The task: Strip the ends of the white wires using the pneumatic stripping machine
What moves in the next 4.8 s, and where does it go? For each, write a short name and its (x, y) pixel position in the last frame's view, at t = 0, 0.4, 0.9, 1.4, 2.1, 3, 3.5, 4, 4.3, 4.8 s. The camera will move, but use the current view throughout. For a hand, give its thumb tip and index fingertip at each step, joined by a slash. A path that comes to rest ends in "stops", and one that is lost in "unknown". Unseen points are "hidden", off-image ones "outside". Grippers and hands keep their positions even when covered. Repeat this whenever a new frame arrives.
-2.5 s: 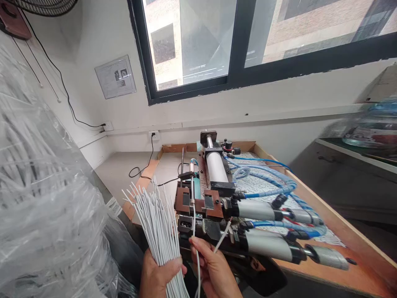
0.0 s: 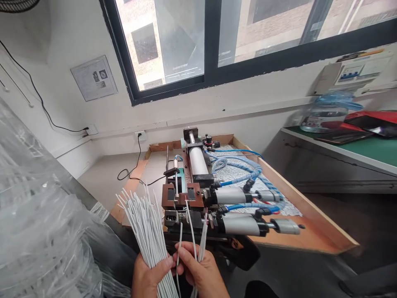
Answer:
bundle of white wires: (151, 240) (150, 239) (149, 232) (150, 232) (155, 244) (151, 240) (150, 238) (147, 237) (148, 240) (149, 244)
small bunch of stripped white wires: (202, 250) (203, 250) (200, 234) (201, 232) (199, 251) (199, 248) (198, 240) (198, 235) (199, 236) (203, 250)
left hand: (170, 257)/(168, 255) (166, 247)/(164, 245) (167, 240)/(164, 240) (167, 241)/(165, 239) (175, 266)/(172, 258) (173, 261)/(169, 257) (169, 255)/(166, 249) (168, 251)/(164, 244) (170, 256)/(165, 250) (171, 260)/(166, 255)
right hand: (177, 248)/(172, 252) (180, 241)/(177, 247) (180, 225)/(181, 228) (179, 223)/(180, 229) (178, 241)/(176, 253) (175, 243)/(173, 251) (180, 231)/(176, 234) (179, 226)/(179, 232) (178, 229)/(175, 234) (180, 245)/(179, 249)

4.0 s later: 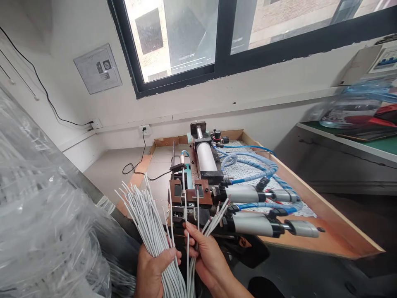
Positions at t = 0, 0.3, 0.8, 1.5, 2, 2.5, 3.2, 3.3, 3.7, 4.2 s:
bundle of white wires: (154, 232) (155, 235) (156, 239) (157, 243) (160, 239) (152, 234) (161, 235) (159, 237) (153, 239) (154, 237)
small bunch of stripped white wires: (207, 233) (207, 234) (212, 248) (198, 256) hidden hidden hidden hidden hidden hidden
single white wire: hidden hidden hidden hidden (178, 246) (189, 239) (199, 249) (203, 249) (212, 260) (215, 259)
single white wire: hidden hidden hidden hidden hidden hidden (180, 232) (186, 230) (189, 246) (189, 238)
left hand: (176, 247)/(171, 240) (177, 252)/(172, 245) (178, 256)/(173, 250) (174, 256)/(169, 250) (180, 261)/(177, 247) (171, 246)/(167, 241) (182, 259)/(179, 253) (179, 256)/(176, 252) (171, 248)/(168, 246) (172, 247)/(168, 245)
right hand: (186, 222)/(186, 228) (186, 225)/(182, 230) (187, 241)/(186, 246) (194, 271)/(195, 276) (182, 254)/(173, 251) (187, 229)/(187, 233) (182, 237)/(181, 250) (184, 237)/(182, 247) (187, 258)/(183, 259) (190, 262)/(188, 275)

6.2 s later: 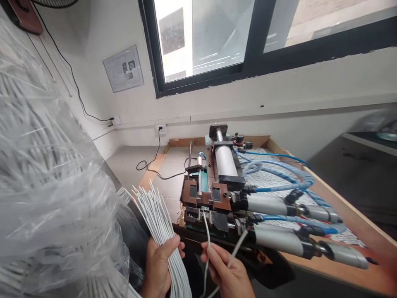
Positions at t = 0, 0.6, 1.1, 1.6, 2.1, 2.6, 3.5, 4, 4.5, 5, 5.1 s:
bundle of white wires: (163, 233) (163, 228) (168, 241) (175, 253) (165, 235) (170, 232) stops
single white wire: (233, 255) (221, 240) (213, 273) hidden hidden hidden hidden hidden hidden hidden hidden
single white wire: (208, 247) (202, 229) hidden hidden hidden hidden hidden hidden hidden hidden hidden
small bunch of stripped white wires: hidden hidden hidden hidden hidden hidden (211, 247) (224, 244) (219, 246) (224, 242) (218, 240)
single white wire: hidden hidden hidden (189, 245) (202, 235) (203, 233) hidden hidden hidden hidden hidden
left hand: (178, 236)/(175, 237) (181, 236)/(174, 231) (181, 241)/(175, 238) (189, 266)/(185, 255) (184, 247)/(178, 245) (191, 252)/(184, 247) (190, 255)/(186, 247) (189, 250)/(184, 244) stops
right hand: (208, 248)/(201, 247) (201, 224)/(196, 227) (203, 284)/(203, 268) (194, 280)/(188, 266) (199, 244)/(197, 247) (193, 238)/(187, 244) (194, 234)/(190, 240) (201, 232)/(200, 246) (196, 238)/(193, 242) (200, 232)/(200, 245) (198, 232)/(196, 242)

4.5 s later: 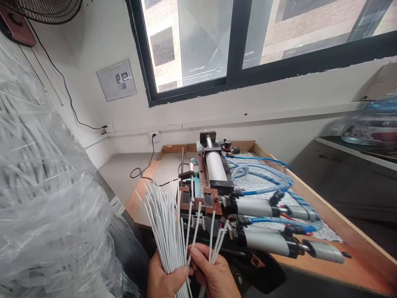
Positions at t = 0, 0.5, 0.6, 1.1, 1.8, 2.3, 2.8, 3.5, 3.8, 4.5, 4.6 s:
small bunch of stripped white wires: (213, 252) (217, 248) (212, 246) (216, 251) (212, 242) (219, 250) (209, 251) (219, 255) (211, 254) (221, 258) (221, 258)
left hand: (187, 264)/(182, 252) (185, 260)/(179, 255) (186, 262)/(180, 253) (183, 254)/(177, 249) (185, 251)/(177, 245) (184, 257)/(179, 252) (188, 268)/(182, 249) (182, 260)/(178, 257) (187, 267)/(181, 255) (181, 261)/(176, 256) (181, 260)/(176, 256)
right hand: (190, 246)/(188, 251) (194, 240)/(195, 253) (192, 240)/(191, 250) (194, 244)/(192, 245) (195, 231)/(191, 240) (196, 241)/(193, 250) (188, 245)/(184, 253) (194, 246)/(194, 261) (188, 249)/(184, 255) (199, 250)/(193, 256) (199, 248)/(194, 255)

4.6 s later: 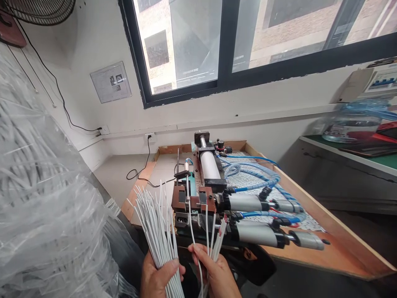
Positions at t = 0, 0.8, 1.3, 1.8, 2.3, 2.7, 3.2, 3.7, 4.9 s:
small bunch of stripped white wires: (215, 252) (215, 256) (203, 249) (213, 242) (206, 247) (217, 248) (209, 238) (211, 248) (217, 264)
left hand: (177, 257)/(172, 254) (178, 257)/(173, 253) (180, 261)/(175, 254) (178, 253)/(172, 246) (187, 267)/(184, 251) (179, 259)/(173, 254) (176, 250)/(172, 249) (182, 264)/(179, 262) (178, 264)/(173, 261)
right hand: (194, 244)/(189, 252) (191, 250)/(190, 260) (183, 251)/(180, 253) (192, 235)/(193, 244) (187, 242)/(185, 253) (195, 241)/(193, 244) (191, 226)/(189, 235) (189, 242)/(187, 248) (189, 264)/(191, 278)

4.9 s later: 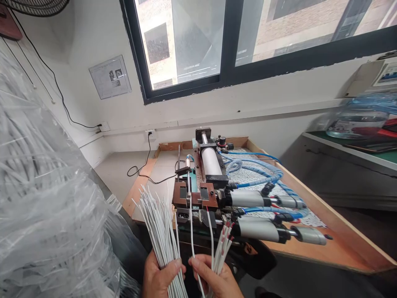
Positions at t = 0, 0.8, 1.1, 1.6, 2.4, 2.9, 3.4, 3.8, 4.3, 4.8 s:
bundle of white wires: (163, 241) (166, 238) (164, 234) (163, 230) (163, 234) (164, 235) (162, 235) (164, 236) (164, 235) (160, 237)
single white wire: hidden (182, 240) (187, 237) (192, 233) (215, 247) (203, 246) hidden hidden hidden hidden
small bunch of stripped white wires: hidden hidden hidden hidden hidden hidden (217, 248) (203, 245) (212, 238) (208, 235)
left hand: (180, 259)/(175, 256) (181, 252)/(177, 241) (181, 245)/(177, 238) (180, 242)/(174, 238) (178, 244)/(174, 243) (181, 249)/(176, 246) (179, 245)/(176, 242) (183, 251)/(178, 248) (179, 245)/(176, 242) (178, 249)/(174, 247)
right hand: (191, 259)/(192, 273) (187, 255)/(178, 260) (187, 249)/(182, 252) (191, 235)/(189, 241) (194, 237)/(193, 252) (187, 238)/(182, 245) (194, 245)/(191, 249) (187, 241)/(182, 245) (192, 231)/(194, 244) (191, 228)/(193, 239)

